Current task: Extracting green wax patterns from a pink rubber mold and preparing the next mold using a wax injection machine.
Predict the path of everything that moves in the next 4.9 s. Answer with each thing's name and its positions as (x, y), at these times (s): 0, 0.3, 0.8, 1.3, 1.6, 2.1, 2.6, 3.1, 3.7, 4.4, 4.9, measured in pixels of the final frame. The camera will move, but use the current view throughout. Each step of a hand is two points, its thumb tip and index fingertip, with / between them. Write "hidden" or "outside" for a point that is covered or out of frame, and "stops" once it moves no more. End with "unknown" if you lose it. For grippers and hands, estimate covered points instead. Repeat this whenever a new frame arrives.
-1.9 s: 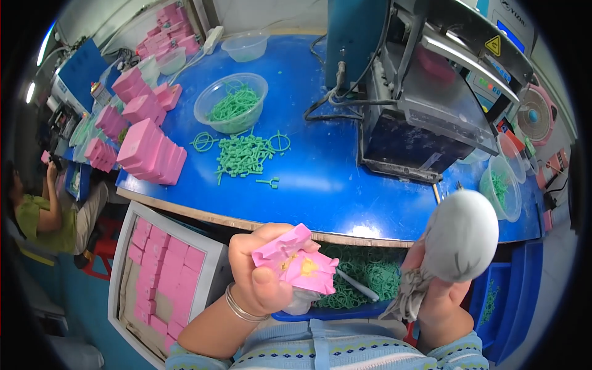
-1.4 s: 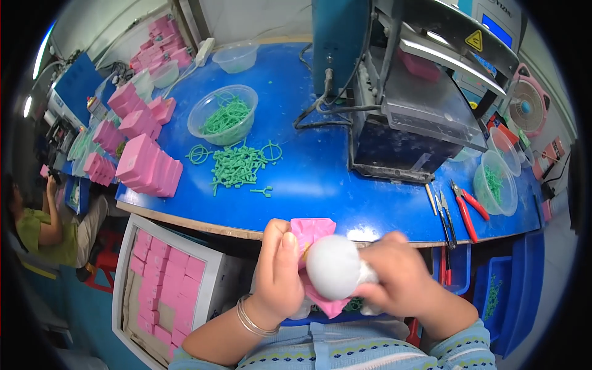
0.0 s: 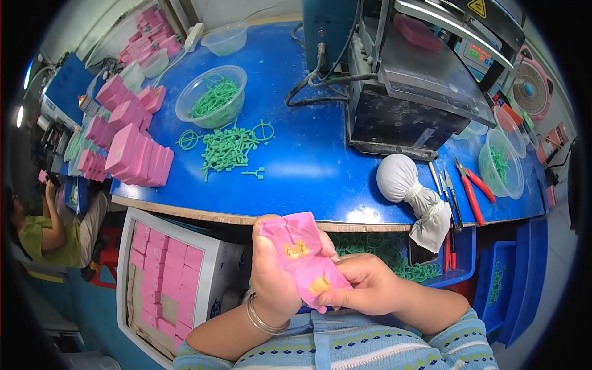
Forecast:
pink rubber mold: (304, 261) (313, 255) (339, 269) (329, 249) (334, 245) (352, 249) (268, 221) (363, 227) (355, 243) (352, 260) (464, 108)
pink rubber mold: (417, 33) (417, 33) (417, 33) (417, 33) (417, 33) (417, 33) (417, 33) (396, 226) (323, 171) (323, 171) (318, 175)
clear plastic plate: (430, 73) (430, 73) (430, 73) (430, 73) (430, 73) (430, 73) (435, 102) (361, 272) (337, 251) (338, 262) (460, 193)
left hand: (244, 233)/(308, 234) (271, 224)/(301, 222) (318, 256)/(322, 236) (314, 239)/(332, 227) (327, 259)/(323, 227) (345, 277)/(342, 219) (288, 261)/(282, 180) (358, 266)/(358, 173) (349, 273)/(362, 255) (346, 285)/(356, 276) (328, 205)/(314, 168)
right hand: (320, 303)/(317, 303) (326, 288)/(322, 296) (340, 263)/(344, 249) (355, 236)/(340, 234) (343, 259)/(346, 228) (347, 252)/(363, 241) (475, 134)/(435, 143) (399, 304)/(353, 275) (358, 297)/(335, 281) (356, 302)/(344, 304) (508, 261)/(460, 216)

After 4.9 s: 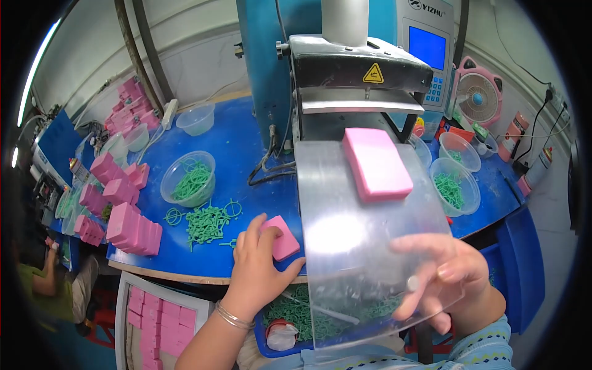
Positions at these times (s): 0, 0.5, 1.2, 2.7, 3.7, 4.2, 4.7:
pink rubber mold: (377, 165) (354, 119) hidden hidden hidden hidden hidden
pink rubber mold: (280, 238) (283, 244) (277, 245) (153, 349) (153, 366) hidden hidden
pink rubber mold: hidden hidden hidden hidden hidden (147, 342) (314, 310)
clear plastic plate: (375, 236) (363, 163) (348, 161) hidden hidden hidden (349, 151)
left hand: (293, 261)/(275, 233) (296, 261)/(277, 236) (291, 261)/(273, 238) (162, 350)/(138, 343) outside (159, 343)/(145, 338) (319, 348)/(300, 298)
right hand: (449, 274)/(389, 251) (421, 164)/(379, 158) (395, 158)/(377, 175) (377, 262)/(386, 259) (340, 308)/(350, 300) (327, 320)/(328, 306) (317, 312)/(311, 307)

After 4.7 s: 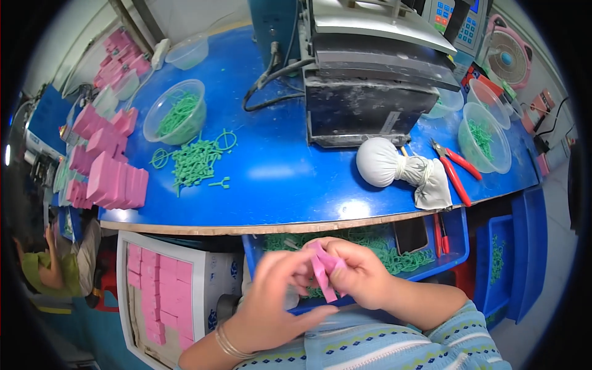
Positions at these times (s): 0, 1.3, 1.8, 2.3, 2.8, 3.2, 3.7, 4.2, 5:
pink rubber mold: (325, 269) (281, 282) (289, 288) (288, 291) (288, 292) (270, 285) (266, 293) (268, 293) (269, 289)
small green wax pattern: hidden (273, 263) (285, 282) (294, 295) (309, 319) (357, 323) (319, 263) (310, 266) (314, 262)
left hand: (327, 315)/(309, 254) (254, 246)/(276, 244) (262, 257)/(283, 247) (262, 260)/(279, 251) (262, 266)/(286, 252) (241, 257)/(264, 248) (233, 266)/(270, 260) (239, 271)/(268, 264) (236, 258)/(268, 258)
right hand: (330, 275)/(321, 266) (298, 290)/(291, 248) (300, 279)/(289, 266) (293, 298)/(276, 287) (295, 311)/(285, 305) (323, 323)/(315, 311) (326, 263)/(311, 256) (317, 273)/(303, 259) (323, 262)/(305, 255)

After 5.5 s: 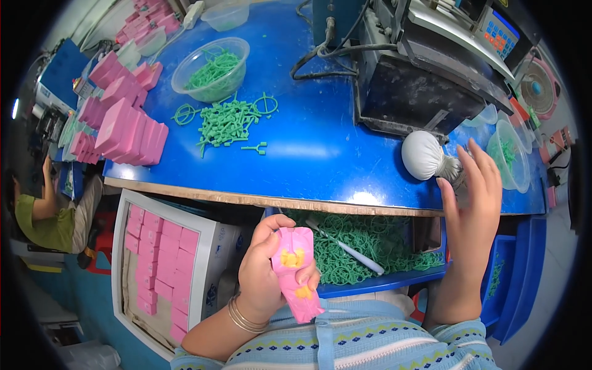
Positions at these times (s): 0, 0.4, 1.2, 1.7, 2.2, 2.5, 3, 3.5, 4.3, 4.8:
pink rubber mold: (297, 273) (292, 272) (270, 246) (264, 256) (319, 279) (336, 271) (337, 260) (339, 261) (335, 268) (335, 272)
white cloth powder pouch: (433, 161) (482, 212) (314, 287) (408, 200) (418, 178) stops
left hand: (272, 233)/(289, 225) (269, 238)/(290, 225) (234, 224)/(254, 212) (214, 221)/(240, 205) (280, 232)/(307, 221) (330, 268)/(326, 237) (327, 262)/(328, 232) (330, 265)/(336, 229) stops
right hand: (445, 185)/(458, 155) (436, 240)/(454, 204) (344, 296)/(342, 269) (399, 238)/(414, 207) (327, 281)/(330, 242) (339, 261)/(339, 243) (345, 258)/(338, 239) (346, 257)/(340, 241) (344, 261)/(344, 249) (345, 263)/(345, 251)

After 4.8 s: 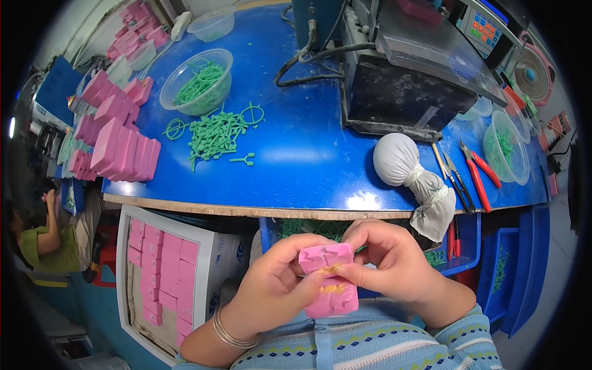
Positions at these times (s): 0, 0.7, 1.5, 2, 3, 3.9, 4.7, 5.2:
pink rubber mold: (420, 11) (420, 11) (420, 11) (420, 11) (420, 11) (376, 201) (336, 157) (336, 157)
pink rubber mold: (329, 279) (333, 279) (334, 258) (330, 253) (298, 272) (334, 200) (361, 269) (381, 184)
clear plastic plate: (433, 53) (433, 53) (433, 53) (433, 53) (434, 54) (343, 275) (342, 257) (377, 248)
left hand: (323, 277)/(326, 240) (325, 278)/(332, 233) (316, 275)/(330, 232) (319, 266)/(315, 238) (324, 324)/(305, 221) (342, 236)/(328, 146) (347, 288)/(369, 289) (297, 222)/(282, 168)
right hand: (339, 270)/(339, 258) (340, 274)/(338, 259) (344, 263)/(335, 249) (341, 264)/(335, 238) (509, 98)/(461, 87) (390, 308)/(348, 277) (364, 299)/(350, 300) (439, 298)/(390, 265)

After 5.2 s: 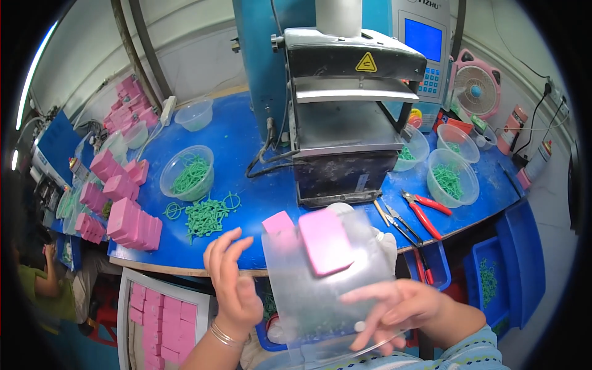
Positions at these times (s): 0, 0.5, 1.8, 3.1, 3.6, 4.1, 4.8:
pink rubber mold: (279, 228) (286, 241) (287, 241) (159, 347) (169, 368) hidden hidden
pink rubber mold: (326, 241) (366, 127) hidden hidden hidden hidden hidden
pink rubber mold: hidden hidden hidden hidden hidden (152, 304) (136, 306)
clear plastic plate: (331, 287) (376, 187) (337, 153) hidden hidden hidden (359, 141)
left hand: (265, 272)/(255, 239) (295, 256)/(279, 232) (281, 261)/(268, 236) (176, 351)/(152, 341) (180, 369)/(173, 366) (163, 307)/(150, 299) (133, 303)/(129, 299)
right hand: (391, 316)/(346, 299) (447, 198)/(385, 181) (388, 150)/(366, 173) (405, 145)/(391, 142) unknown

